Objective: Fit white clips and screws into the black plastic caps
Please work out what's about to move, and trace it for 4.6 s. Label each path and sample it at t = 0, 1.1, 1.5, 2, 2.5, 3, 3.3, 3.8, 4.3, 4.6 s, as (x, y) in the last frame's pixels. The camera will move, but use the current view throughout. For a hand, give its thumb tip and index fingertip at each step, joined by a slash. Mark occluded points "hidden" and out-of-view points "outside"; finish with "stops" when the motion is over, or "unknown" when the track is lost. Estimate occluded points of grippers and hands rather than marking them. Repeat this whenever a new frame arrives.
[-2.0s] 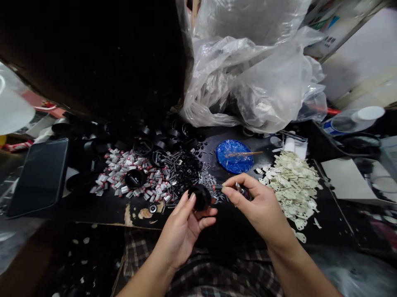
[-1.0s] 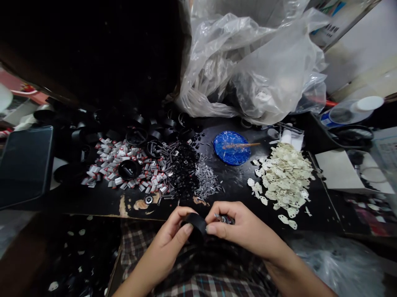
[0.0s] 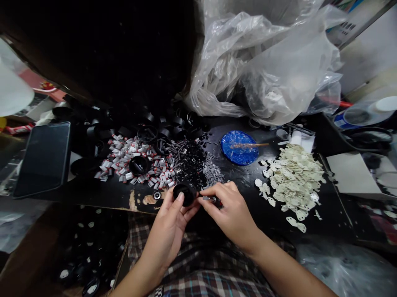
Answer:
round black plastic cap: (184, 195) (191, 207) (190, 205) (181, 199) (191, 210) (200, 198) (205, 196) (216, 197) (216, 196) (219, 199)
small dark screwdriver: (212, 200) (224, 213) (221, 214) (207, 205) (222, 216) (237, 192) (234, 202) (239, 209) (226, 210) (232, 207)
left hand: (182, 193)/(183, 185) (187, 201)/(192, 197) (188, 199)/(192, 193) (179, 193)/(181, 188) (188, 211)/(188, 198) (201, 194)/(200, 188) (205, 194)/(206, 187) (216, 203)/(210, 191) stops
right hand: (200, 198)/(200, 198) (205, 212)/(204, 211) (207, 209)/(202, 211) (209, 215)/(197, 204) (227, 215)/(220, 220) (231, 191)/(231, 194) (223, 199)/(223, 201) (227, 199)/(223, 201) (225, 202)/(222, 207) (233, 200)/(230, 202)

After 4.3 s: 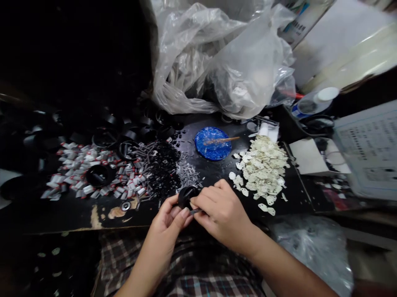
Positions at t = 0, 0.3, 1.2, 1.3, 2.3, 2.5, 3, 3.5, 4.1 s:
round black plastic cap: (188, 198) (192, 201) (186, 195) (185, 192) (184, 195) (185, 195) (184, 201) outside hidden
round black plastic cap: (100, 175) (100, 175) (100, 175) (100, 175) (100, 175) (100, 175) (100, 175) (100, 175) (121, 199)
small dark screwdriver: (197, 211) (204, 206) (237, 186) (213, 200) (202, 208) (205, 209) (205, 220) (170, 217) (165, 205)
left hand: (188, 208)/(185, 196) (187, 206)/(185, 194) (181, 197)/(184, 189) (178, 195)/(182, 187) (181, 202)/(180, 191) (181, 203)/(181, 192) (185, 203)/(180, 201) (62, 274)/(54, 257) (120, 213)/(93, 192)
right hand: (197, 204)/(194, 209) (205, 200)/(202, 202) (226, 183)/(225, 184) (206, 197)/(203, 196) (198, 203)/(188, 203) (200, 203)/(190, 203) (196, 209)/(190, 212) (155, 231)/(144, 237) (145, 217)/(147, 204)

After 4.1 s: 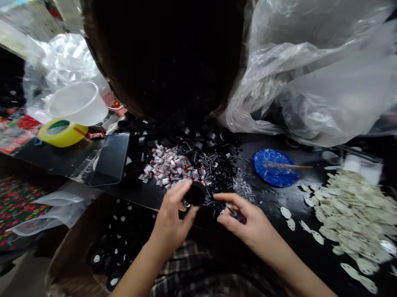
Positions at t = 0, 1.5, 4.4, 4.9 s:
round black plastic cap: (195, 194) (228, 205) outside (72, 151)
small dark screwdriver: (232, 212) (274, 207) hidden hidden
left hand: (191, 204)/(186, 183) (233, 204)/(226, 196) outside unknown
right hand: (216, 216)/(212, 205) (270, 202)/(266, 204) unknown

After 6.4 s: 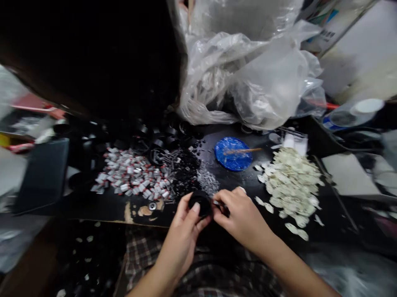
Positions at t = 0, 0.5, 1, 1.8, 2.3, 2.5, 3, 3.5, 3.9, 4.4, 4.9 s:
round black plastic cap: (199, 205) (50, 164) outside (199, 208) (200, 207) (205, 204) (212, 209) (212, 211) (209, 204) (203, 204) (205, 206)
small dark screwdriver: (222, 207) (224, 220) (225, 236) (230, 206) (232, 214) (238, 216) (228, 224) (271, 209) (240, 215) (230, 218) (227, 222)
left hand: (198, 203)/(198, 195) (50, 163)/(48, 158) outside (197, 206)/(200, 200) (199, 206)/(201, 199) (203, 211)/(199, 199) (216, 220)/(212, 207) (208, 213)/(208, 204) (202, 207)/(204, 199) (198, 209)/(201, 200) (201, 214)/(199, 201)

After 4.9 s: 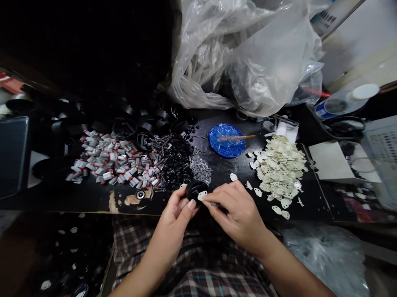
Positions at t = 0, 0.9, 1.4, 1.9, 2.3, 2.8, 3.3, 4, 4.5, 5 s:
round black plastic cap: (196, 192) (93, 249) (164, 191) (143, 208) hidden hidden hidden hidden hidden hidden
round black plastic cap: (49, 168) (49, 168) (49, 168) (49, 168) (57, 170) (67, 171) (78, 173) (158, 190) (149, 195) (112, 203)
small dark screwdriver: (219, 207) (209, 213) (187, 220) (170, 228) (158, 230) (168, 229) (172, 227) hidden hidden (185, 196)
flat white teardrop clip: (202, 196) (98, 246) (167, 192) (145, 210) hidden hidden hidden hidden hidden hidden
black smartphone: (12, 156) (12, 156) (12, 156) (12, 156) (12, 156) outside outside stops
left hand: (193, 200)/(190, 188) (97, 243)/(95, 237) (164, 202)/(160, 193) (136, 221)/(136, 209) (62, 210)/(51, 189) (52, 184)/(41, 172) (59, 176)/(87, 166) (146, 194)/(156, 180) (137, 199)/(147, 191) (113, 222)/(119, 202)
right hand: (209, 201)/(203, 202) (184, 215)/(179, 223) (183, 215)/(167, 196) (168, 226)/(145, 216) (150, 233)/(134, 229) (157, 233)/(144, 229) (160, 229)/(146, 224) (163, 184)/(165, 189) (162, 181)/(155, 183) (172, 199)/(167, 198)

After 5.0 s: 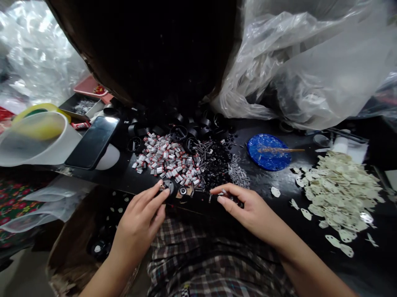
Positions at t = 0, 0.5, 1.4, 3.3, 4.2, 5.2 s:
round black plastic cap: (166, 191) (165, 197) (190, 184) (216, 186) (228, 184) (229, 222)
small dark screwdriver: (231, 197) (202, 172) (204, 165) hidden (276, 183) (264, 221)
left hand: (165, 207)/(172, 192) (162, 194)/(161, 189) (190, 182)/(191, 176) (213, 185)/(208, 177) (225, 182)/(229, 181) (224, 222)/(230, 217)
right hand: (219, 197)/(211, 196) (200, 173)/(198, 171) (206, 164)/(202, 160) (282, 153)/(283, 154) (255, 179)/(254, 181) (242, 227)/(243, 230)

